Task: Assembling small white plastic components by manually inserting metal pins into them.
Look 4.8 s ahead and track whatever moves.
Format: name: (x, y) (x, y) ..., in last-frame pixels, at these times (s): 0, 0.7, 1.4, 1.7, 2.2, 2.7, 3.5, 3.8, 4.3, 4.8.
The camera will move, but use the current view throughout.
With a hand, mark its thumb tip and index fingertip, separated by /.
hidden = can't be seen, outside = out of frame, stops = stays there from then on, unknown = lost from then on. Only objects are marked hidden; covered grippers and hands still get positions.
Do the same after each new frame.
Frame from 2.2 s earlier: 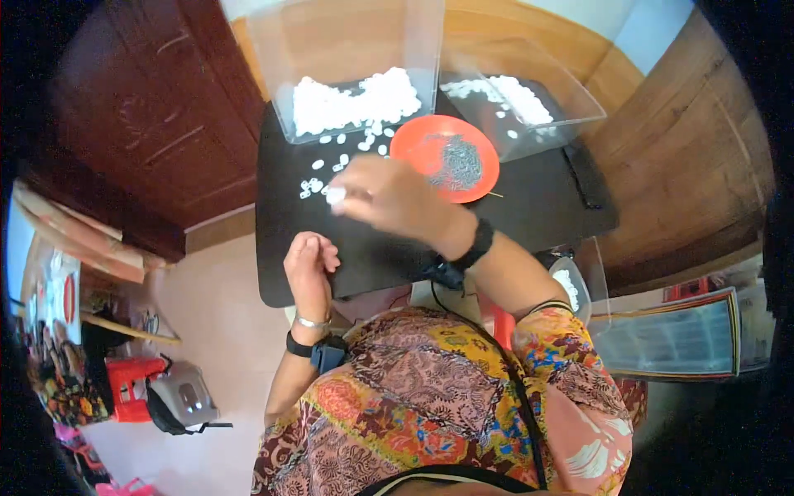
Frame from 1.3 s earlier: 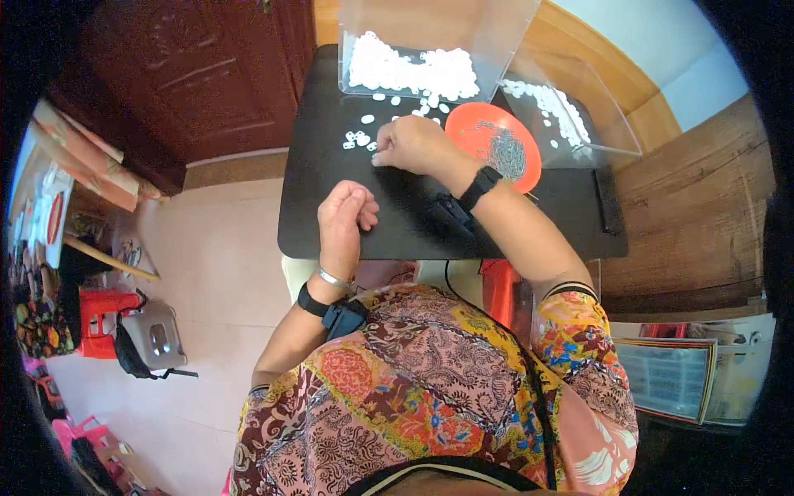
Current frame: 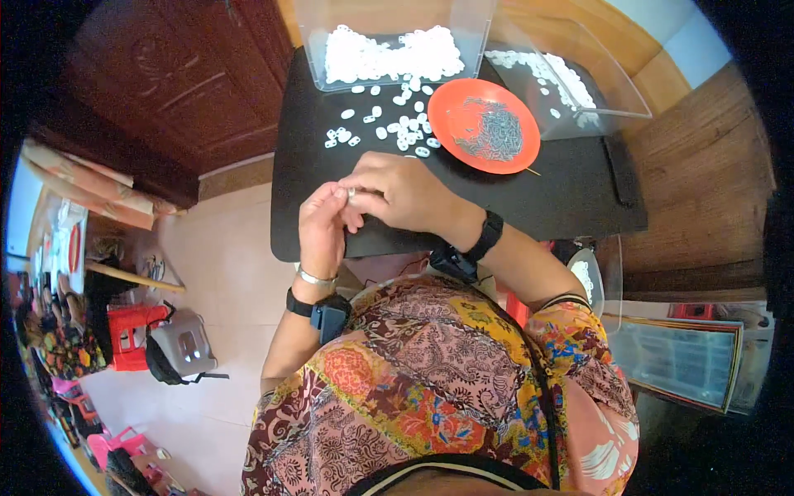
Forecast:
white oval plastic half: (350, 193) (350, 189) (347, 191) (349, 191) (353, 191) (356, 191) (354, 189) (339, 189) (340, 190) (329, 187)
small metal pin: hidden hidden hidden hidden (359, 181) (358, 184) (358, 183) (346, 180) (348, 181) (331, 180)
white oval plastic half: (344, 136) (344, 136) (344, 136) (344, 136) (344, 136) (344, 136) (344, 136) (344, 136) (350, 133) (341, 172)
left hand: (340, 188)/(355, 195) (344, 189)/(354, 195) (347, 189)/(356, 196) (351, 190)/(359, 197) (353, 190)/(361, 198) (355, 192)/(363, 201) (353, 191)/(363, 200) (344, 188)/(352, 196) (346, 189)/(353, 197) (326, 188)/(339, 189)
right hand: (357, 195)/(349, 188) (468, 110)/(468, 106) (462, 117)/(467, 114) (451, 102)/(447, 98) (360, 173)/(363, 179) (361, 180)/(366, 185) (361, 178)/(364, 180) (363, 116)/(364, 111) (357, 139)/(357, 130) (337, 162)/(338, 166)

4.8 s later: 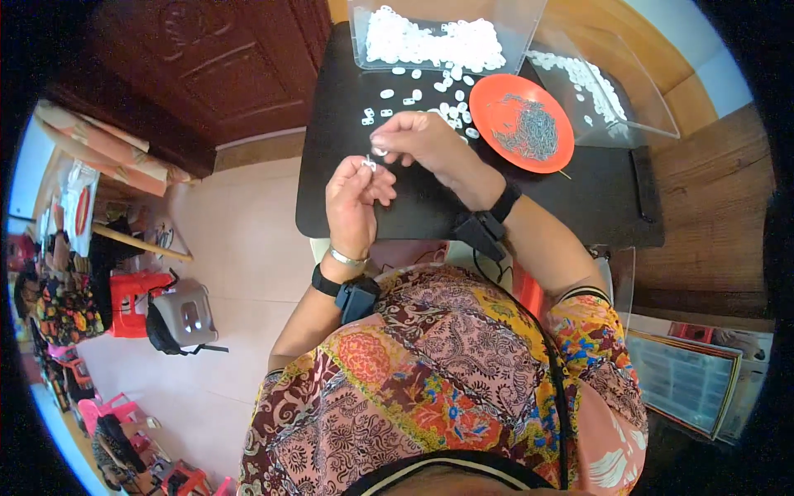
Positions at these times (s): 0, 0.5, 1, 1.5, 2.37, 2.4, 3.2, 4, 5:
white oval plastic half: (370, 164) (361, 164) (381, 166) (381, 167) (383, 168) (383, 169) (383, 174) (438, 100) hidden
white oval plastic half: (380, 150) (381, 159) (386, 147) (386, 151) (385, 159) (385, 159) (385, 167) (442, 94) hidden
right hand: (376, 140)/(375, 144) (387, 154)/(382, 155) (395, 144)/(387, 142) (393, 151)/(385, 146) (389, 177)/(384, 156) (390, 178)/(384, 157) (386, 180)/(380, 165) (445, 111)/(441, 93) (414, 100)/(415, 98)

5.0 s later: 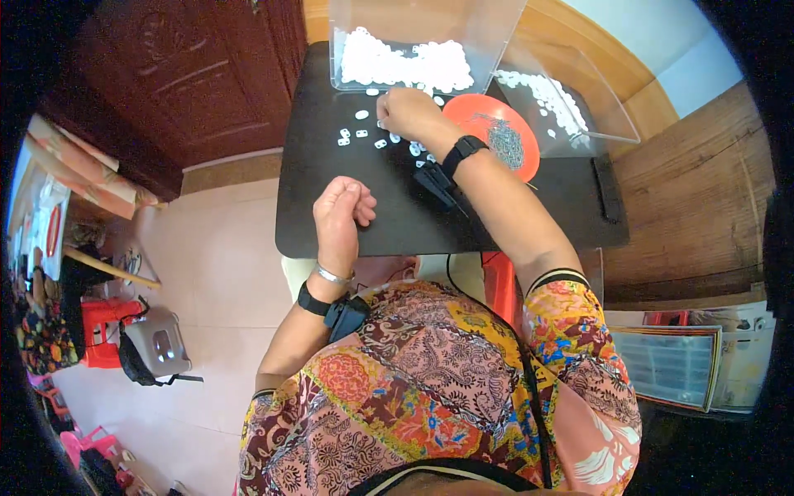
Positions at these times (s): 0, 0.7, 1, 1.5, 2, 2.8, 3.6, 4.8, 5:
white oval plastic half: (382, 124) (364, 188) (363, 188) (362, 186) (365, 189) (368, 186) (374, 191) (362, 185) (361, 181)
white oval plastic half: (362, 114) (362, 114) (362, 114) (362, 114) (362, 114) (362, 114) (362, 114) (373, 121) (372, 156)
left hand: (352, 183)/(364, 193) (356, 190)/(368, 194) (356, 189)/(367, 195) (353, 184)/(362, 191) (359, 189)/(368, 195) (362, 188)/(371, 195) (368, 191)/(377, 200) (357, 186)/(366, 194) (357, 183)/(366, 191)
right hand: (387, 120)/(388, 118) (374, 191)/(374, 183) (435, 147)/(434, 138) (466, 131)/(466, 127) (463, 134)/(468, 131) (372, 174)/(370, 177) (378, 185)/(380, 185) (371, 118)/(370, 119) (379, 146)/(371, 147)

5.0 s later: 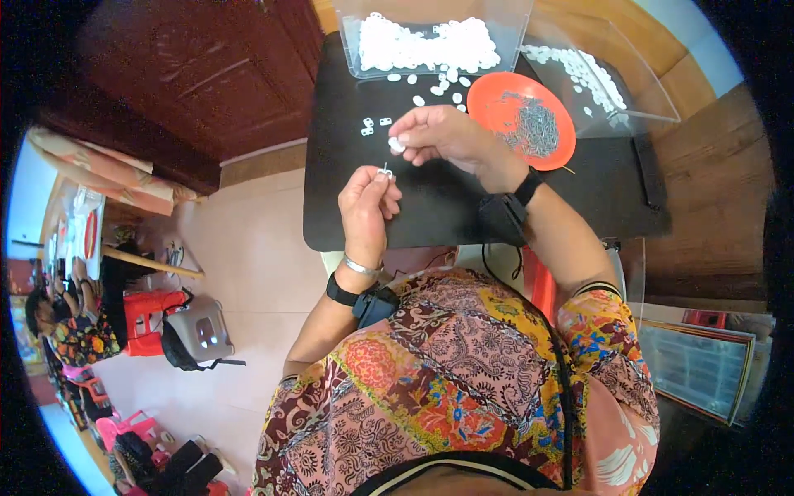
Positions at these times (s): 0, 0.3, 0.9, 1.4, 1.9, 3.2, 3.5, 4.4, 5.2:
white oval plastic half: (396, 145) (389, 162) (391, 167) (386, 166) (392, 145) (391, 159) (390, 160) (390, 163) (387, 171)
right hand: (401, 134)/(394, 136) (394, 154)/(387, 155) (392, 161)/(389, 163) (394, 176)/(385, 168) (397, 153)/(387, 145) (399, 157)/(393, 154) (398, 160)/(393, 156) (398, 165)/(392, 161) (394, 186)/(388, 168)

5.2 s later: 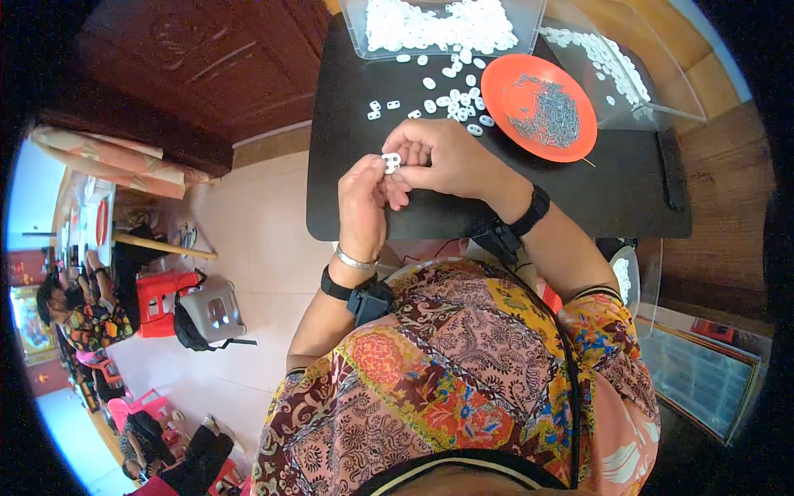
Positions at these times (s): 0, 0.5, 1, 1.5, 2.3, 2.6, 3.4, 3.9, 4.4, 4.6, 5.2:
white oval plastic half: (393, 104) (393, 104) (393, 104) (393, 104) (393, 104) (395, 104) (406, 171) stops
left hand: (377, 160)/(397, 166) (376, 157)/(396, 167) (377, 160)/(396, 167) (373, 162)/(391, 170) (383, 163)/(397, 167) (384, 161)/(398, 168) (393, 172)/(404, 179) stops
right hand: (400, 175)/(393, 155) (395, 176)/(386, 154) (393, 173)/(395, 167) (389, 177)/(391, 169) (414, 91)/(408, 79) (398, 104)/(403, 98) (419, 166)/(419, 170) (527, 84)/(528, 82) (535, 82)/(534, 81) (520, 80)/(515, 76) (516, 87)/(520, 87)

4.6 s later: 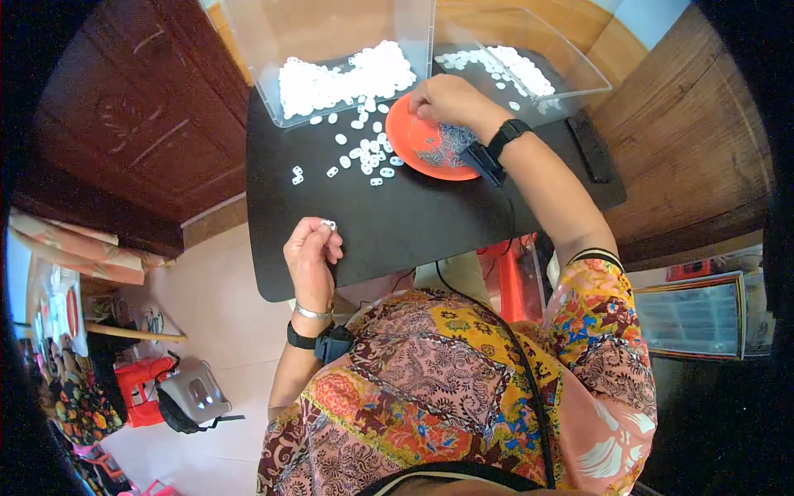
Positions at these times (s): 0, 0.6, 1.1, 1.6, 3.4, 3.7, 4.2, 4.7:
white oval plastic half: (329, 224) (328, 224) (333, 219) (341, 217) (332, 218) (330, 219) (317, 220) (303, 216)
small metal pin: hidden hidden hidden hidden (335, 210) (335, 210) (318, 212) (300, 209)
white oval plastic half: (341, 139) (341, 139) (341, 139) (341, 139) (341, 139) (345, 132) (332, 180) (326, 209)
left hand: (322, 225)/(330, 229) (323, 223)/(332, 228) (326, 220)/(335, 225) (336, 218)/(347, 222) (335, 219)/(344, 227) (330, 219)/(339, 226) (314, 222)/(323, 223) (299, 222)/(307, 220)
right hand: (424, 113)/(420, 110) (423, 120)/(426, 119) (435, 106)/(434, 107) (430, 112)/(444, 114) (350, 152)/(349, 147) (348, 131)/(352, 126) (335, 191)/(333, 187) (347, 169)/(341, 165)

